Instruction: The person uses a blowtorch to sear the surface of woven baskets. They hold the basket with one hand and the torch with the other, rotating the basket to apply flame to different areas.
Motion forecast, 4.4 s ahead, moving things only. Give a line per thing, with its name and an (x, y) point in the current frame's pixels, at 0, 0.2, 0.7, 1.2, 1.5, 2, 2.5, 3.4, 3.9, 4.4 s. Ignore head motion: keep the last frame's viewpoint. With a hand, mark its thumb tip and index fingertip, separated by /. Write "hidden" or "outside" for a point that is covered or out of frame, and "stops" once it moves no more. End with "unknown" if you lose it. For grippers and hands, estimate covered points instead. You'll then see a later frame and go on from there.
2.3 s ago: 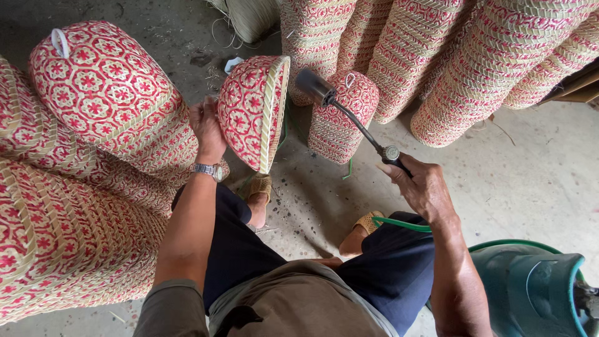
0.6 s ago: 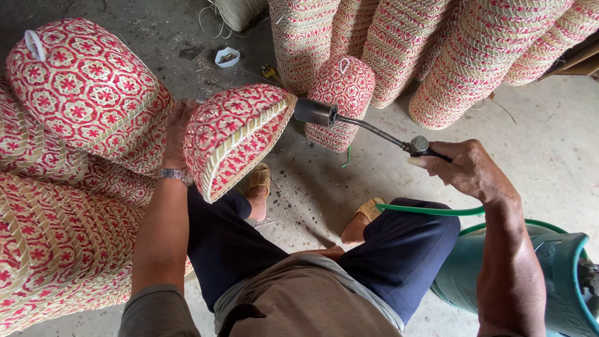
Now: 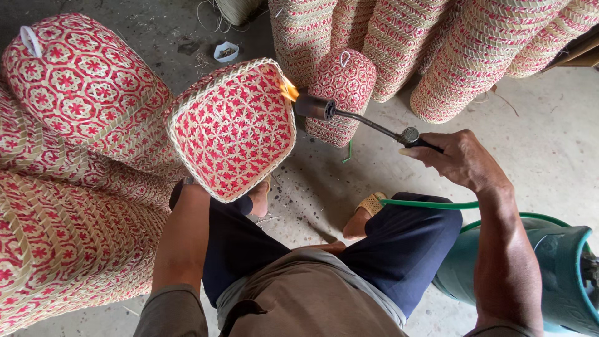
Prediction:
gas blowtorch with black handle: (370, 123) (367, 124) (362, 139) (360, 145) (358, 142) (357, 102) (329, 106) (335, 150) (338, 151) (342, 143)
red and cream woven basket: (233, 129) (231, 121) (218, 109) (210, 101) (218, 98) (239, 114) (261, 121) (229, 98) (220, 95) (220, 103)
left hand: (206, 115)/(214, 115) (207, 117)/(217, 115) (208, 117)/(219, 114) (207, 117)/(220, 112) (204, 118)/(217, 111) (213, 124)/(227, 116) (223, 129)/(236, 119) (202, 129)/(206, 125) (188, 123)/(197, 119) (181, 122)/(196, 106)
right hand: (409, 153)/(409, 145) (407, 154)/(407, 152) (399, 163)/(399, 157) (398, 168)/(396, 160) (395, 165)/(394, 161) (387, 131)/(391, 132) (372, 141)/(377, 136) (382, 171)/(382, 169) (378, 171)/(377, 167) (375, 165)/(378, 161)

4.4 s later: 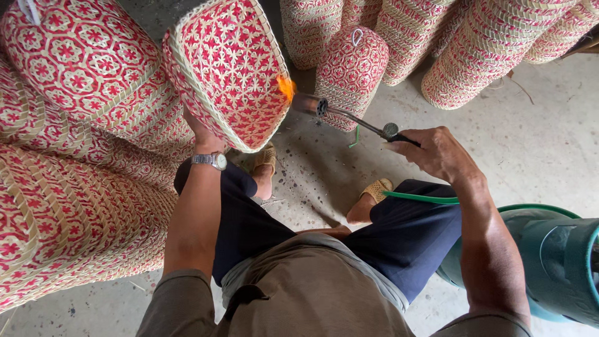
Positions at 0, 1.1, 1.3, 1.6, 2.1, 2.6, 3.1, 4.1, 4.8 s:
gas blowtorch with black handle: (358, 121) (341, 150) (355, 122) (363, 91) (363, 58) (377, 64) (325, 134) (313, 151) (319, 114)
red and cream woven basket: (227, 73) (218, 78) (221, 84) (243, 99) (309, 152) (328, 148) (296, 117) (280, 109) (295, 115)
left hand: (186, 92)/(201, 75) (191, 113)/(201, 96) (198, 117)/(210, 101) (223, 120)/(241, 108) (276, 145)/(295, 139) (287, 160)/(294, 151) (273, 149)/(273, 138) (265, 151)/(259, 135) (270, 153)/(276, 142)
right hand: (391, 146)/(393, 142) (388, 170)/(385, 168) (387, 147)/(397, 159) (390, 127)/(399, 142) (356, 115)/(372, 125) (376, 116)/(389, 125) (352, 158)/(359, 148) (345, 169)/(340, 166) (342, 146)/(344, 150)

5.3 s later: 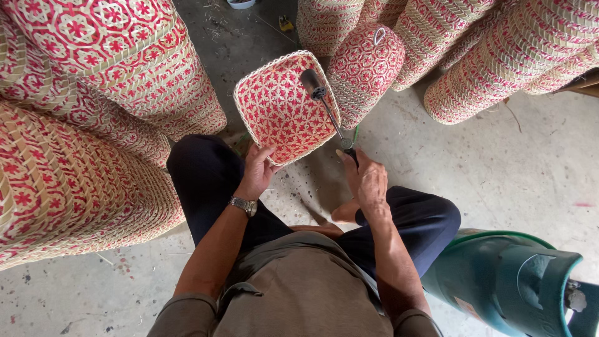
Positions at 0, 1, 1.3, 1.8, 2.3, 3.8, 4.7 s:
gas blowtorch with black handle: (332, 118) (401, 77) (386, 74) (354, 112) (321, 131) (335, 123) (331, 132)
red and cream woven basket: (285, 108) (318, 117) (329, 144) (308, 125) (294, 115) (276, 96) (278, 92)
left hand: (272, 146)/(271, 136) (300, 174)/(287, 151) (273, 143)/(269, 128) (276, 148)/(277, 139) (272, 146)/(265, 136) (270, 142)/(251, 132) (275, 146)/(248, 128)
right hand: (341, 154)/(351, 153) (366, 130)/(372, 142) (376, 130)/(389, 140) (372, 160)/(375, 155) (337, 163)/(343, 160) (347, 160)/(355, 159) (350, 163)/(364, 161)

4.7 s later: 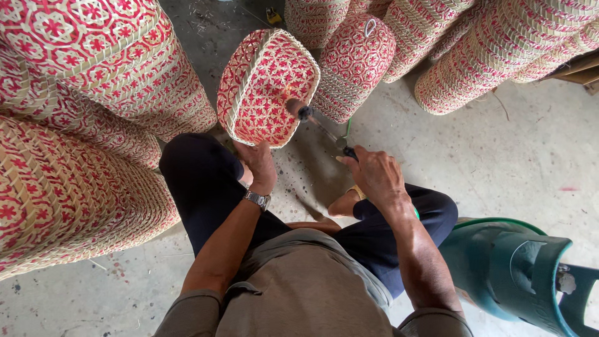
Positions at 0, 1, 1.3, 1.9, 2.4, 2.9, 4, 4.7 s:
gas blowtorch with black handle: (323, 128) (327, 120) (318, 115) (304, 123) (392, 97) (407, 104) (366, 124) (380, 117)
red and cream woven basket: (268, 88) (275, 88) (279, 90) (282, 90) (272, 96) (316, 153) (270, 97) (256, 82)
left hand: (266, 144)/(238, 126) (268, 143)/(250, 122) (270, 144)/(255, 124) (263, 137)/(256, 123) (250, 122)/(222, 93) (271, 161)/(278, 153) (238, 69)/(233, 87) (194, 60)/(199, 82)
right hand: (343, 160)/(356, 157) (345, 153)/(359, 152) (336, 151)/(347, 146) (330, 156)/(337, 145) (398, 148)/(396, 152) (407, 154)/(403, 162) (399, 166)/(396, 180) (407, 161)/(407, 178)

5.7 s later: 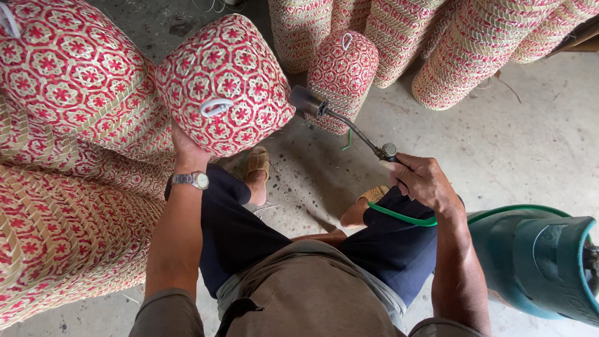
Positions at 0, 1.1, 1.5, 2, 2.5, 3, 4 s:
gas blowtorch with black handle: (354, 127) (328, 143) (339, 137) (350, 129) (351, 130) (345, 110) (326, 138)
red and cream woven basket: (225, 86) (219, 72) (218, 74) (223, 79) (241, 92) (256, 109) (245, 103)
left hand: (172, 106)/(196, 89) (175, 115)/(193, 95) (165, 108)/(181, 91) (168, 100)/(183, 88) (193, 102)/(202, 118) (225, 113)/(227, 127) (221, 114)/(228, 106)
right hand: (390, 164)/(393, 179) (365, 179)/(370, 183) (376, 169)/(380, 179) (386, 164)/(390, 181) (386, 159)/(390, 174) (382, 138)/(390, 157) (364, 171)/(359, 160)

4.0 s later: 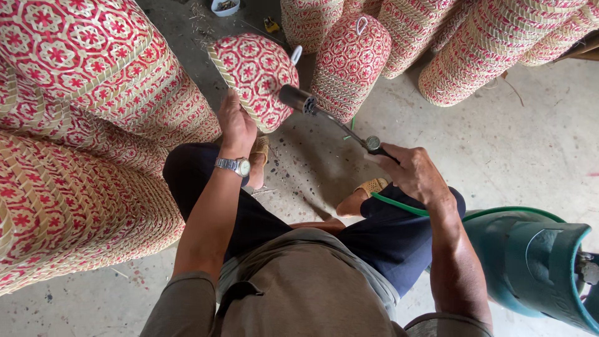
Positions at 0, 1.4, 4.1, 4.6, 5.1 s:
gas blowtorch with black handle: (340, 124) (349, 119) (354, 108) (365, 97) (403, 87)
left hand: (230, 90)/(237, 82) (213, 80)/(222, 86) unknown
right hand: (377, 162)/(371, 150) (393, 152)/(391, 149) (377, 155)/(378, 167) (383, 146)/(383, 160) (406, 139)/(400, 154)

